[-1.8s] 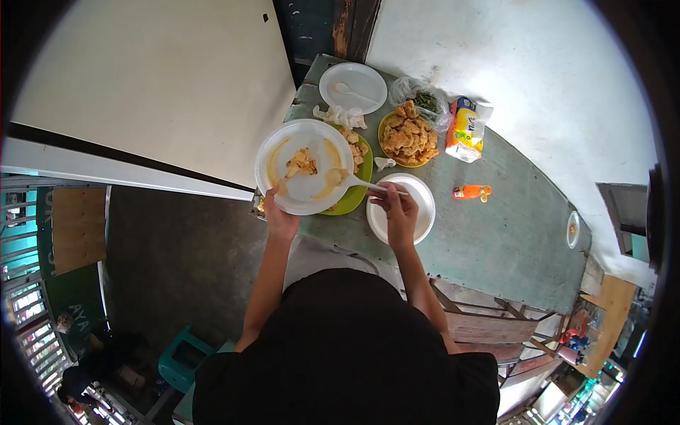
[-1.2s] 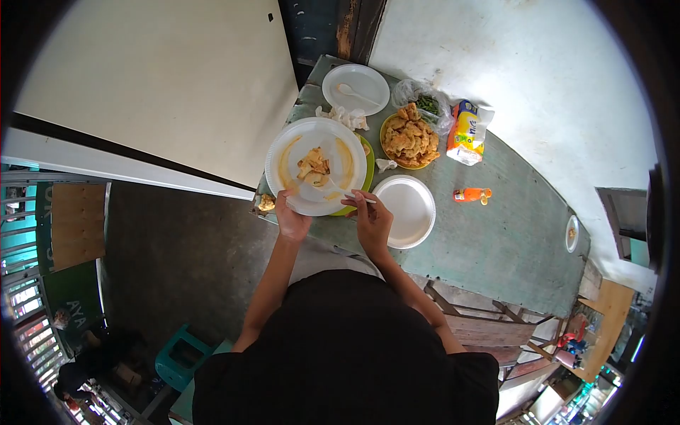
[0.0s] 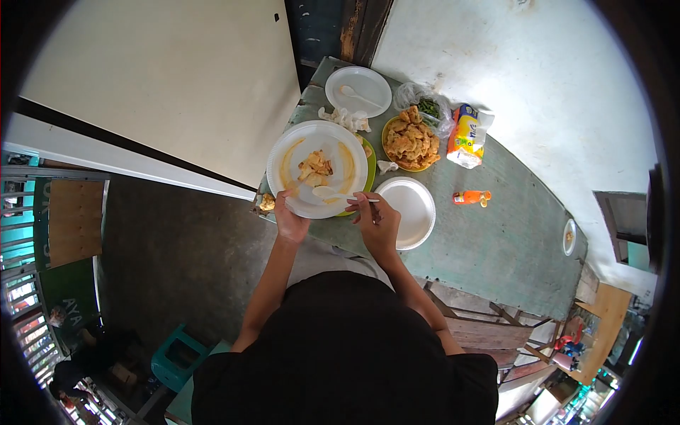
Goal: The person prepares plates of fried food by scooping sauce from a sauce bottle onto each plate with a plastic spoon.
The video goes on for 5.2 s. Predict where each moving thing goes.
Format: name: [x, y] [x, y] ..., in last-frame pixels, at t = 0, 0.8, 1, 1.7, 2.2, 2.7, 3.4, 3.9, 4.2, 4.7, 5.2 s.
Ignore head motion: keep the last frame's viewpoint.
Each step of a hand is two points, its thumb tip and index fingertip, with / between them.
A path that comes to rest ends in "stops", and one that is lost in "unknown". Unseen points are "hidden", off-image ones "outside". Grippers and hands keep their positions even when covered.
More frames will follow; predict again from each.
white plate with curved sauce streaks and fried food: hidden [272, 173] [270, 176] [277, 173] [278, 174] [279, 175] [295, 173] [317, 171] [320, 174] [323, 177] [328, 178]
white plastic spoon: [346, 197] [390, 176] [375, 185] [364, 195] [379, 193] [377, 189] [388, 180] [349, 190] [345, 191] [346, 195] [356, 193]
right hand: [362, 197]/[356, 196] [395, 181]/[394, 177] [383, 189]/[381, 185] [380, 193]/[375, 193] [397, 195]/[390, 193] [393, 192]/[385, 189] [409, 189]/[400, 184] [373, 191]/[362, 189] [366, 195]/[357, 191] [363, 196]/[356, 195] [376, 194]/[367, 192]

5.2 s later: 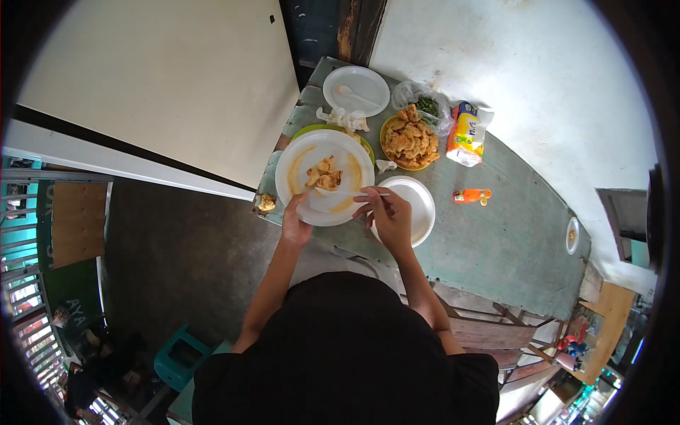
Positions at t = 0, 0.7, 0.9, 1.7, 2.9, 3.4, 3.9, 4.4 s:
white plate with curved sauce streaks and fried food: [325, 177] [334, 182] [335, 182] [357, 196] [459, 244] [485, 247] [509, 257] [524, 263]
white plastic spoon: [351, 192] [377, 176] [403, 176] [402, 243] [478, 281] [492, 284] [513, 291] [527, 295]
left hand: [302, 194]/[308, 183] [308, 187]/[314, 178] [298, 180]/[311, 172] [325, 146]/[353, 160] [439, 209]/[445, 219] [464, 226]/[463, 224] [494, 247]/[492, 240] [513, 257]/[510, 249]
right hand: [371, 193]/[362, 191] [402, 183]/[391, 179] [437, 187]/[419, 182] [435, 216]/[419, 220] [491, 249]/[474, 254] [508, 255]/[492, 258] [527, 261]/[514, 263] [541, 265]/[527, 269]

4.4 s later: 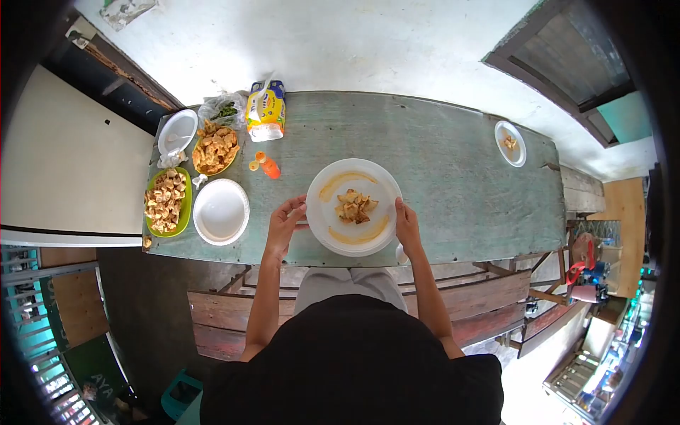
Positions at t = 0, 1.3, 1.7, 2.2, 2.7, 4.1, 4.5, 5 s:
white plate with curved sauce streaks and fried food: [355, 207] [459, 197] [459, 197] [479, 194] [509, 199] [484, 180] [478, 145] [476, 132]
white plastic spoon: [402, 246] [489, 233] [484, 237] [502, 233] [530, 230] [512, 215] [505, 182] [501, 173]
left hand: [304, 207]/[308, 199] [433, 199]/[425, 186] [437, 195]/[427, 180] [463, 196]/[452, 177] [495, 203]/[486, 187] [469, 182]/[460, 171] [463, 145]/[454, 135] [463, 127]/[455, 119]
right hand: [399, 199]/[389, 211] [488, 193]/[476, 200] [487, 198]/[476, 203] [503, 197]/[491, 205] [526, 201]/[523, 203] [503, 192]/[501, 193] [496, 159]/[494, 160] [493, 148]/[492, 150]

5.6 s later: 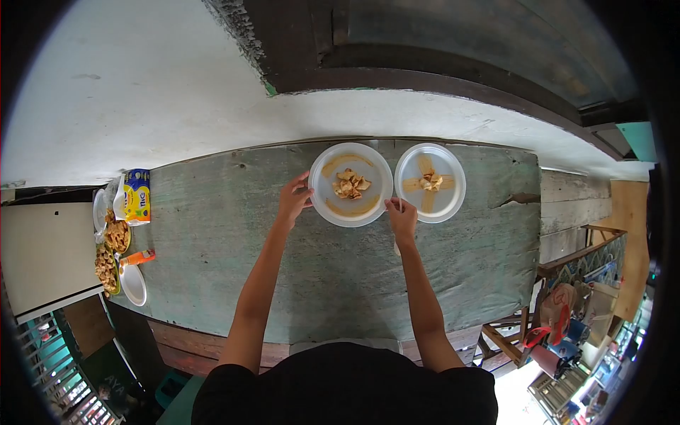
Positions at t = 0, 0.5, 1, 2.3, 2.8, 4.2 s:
white plate with curved sauce streaks and fried food: [351, 185] [352, 184] [351, 185] [369, 184] stops
white plastic spoon: [397, 242] [422, 255] [444, 249] [452, 253] [452, 252] [443, 286]
left hand: [313, 190]/[309, 173] [314, 190]/[310, 173] [314, 190]/[310, 173] [332, 193]/[326, 182] [326, 190]/[323, 181] [308, 260]/[306, 249]
right hand: [388, 201]/[390, 201] [437, 213]/[439, 220] [453, 213]/[450, 217] [460, 218]/[456, 223] [460, 216]/[457, 221] [449, 247]/[445, 251]

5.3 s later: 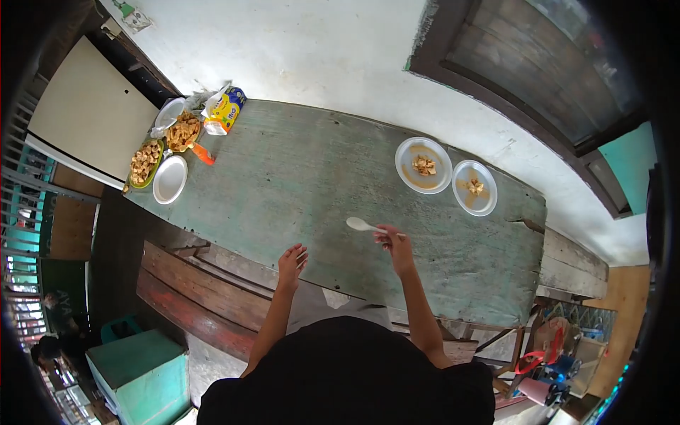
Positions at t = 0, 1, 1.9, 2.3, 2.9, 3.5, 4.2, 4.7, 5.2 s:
white plastic spoon: [374, 228] [290, 220] [212, 204] [209, 194] [187, 187] [179, 204] [187, 185] [184, 170] [184, 167]
left hand: [299, 248]/[300, 245] [222, 216]/[227, 212] [152, 207]/[154, 206] [151, 194]/[154, 195] [155, 183]/[154, 182] [153, 183]/[152, 182] [165, 161]/[166, 156] stops
right hand: [393, 227]/[380, 230] [300, 223]/[297, 222] [220, 202]/[217, 206] [220, 174]/[215, 192] [182, 186]/[187, 187] [178, 185]/[181, 185] [180, 172]/[184, 166] [176, 162]/[178, 156] [176, 160]/[177, 154]

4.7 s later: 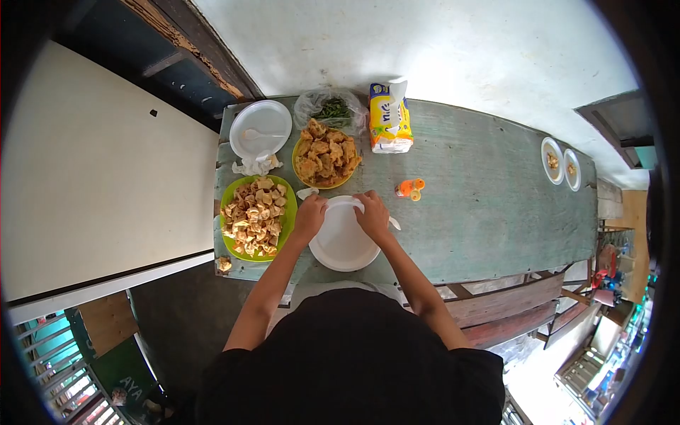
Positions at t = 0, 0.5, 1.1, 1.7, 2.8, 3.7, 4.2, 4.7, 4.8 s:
white plastic spoon: [390, 219] [389, 214] [389, 210] [389, 213] [389, 218] [389, 216] [394, 252] [365, 258] [363, 251]
empty white plastic plate: [344, 234] [345, 234] [346, 235] [346, 235] [344, 237] [340, 229] [339, 255] [343, 253] [341, 247]
left hand: [326, 207]/[326, 201] [327, 207]/[326, 201] [327, 208]/[326, 202] [329, 207]/[328, 202] [333, 209]/[331, 200] [331, 222]/[323, 214] [335, 262]/[337, 250] [332, 267]/[331, 268] [333, 269]/[329, 269]
right hand: [357, 208]/[356, 198] [355, 205]/[355, 196] [354, 203]/[355, 196] [356, 204]/[356, 195] [354, 207]/[352, 197] [349, 220]/[348, 213] [360, 257]/[357, 254] [359, 272]/[368, 265] [359, 267]/[361, 261]

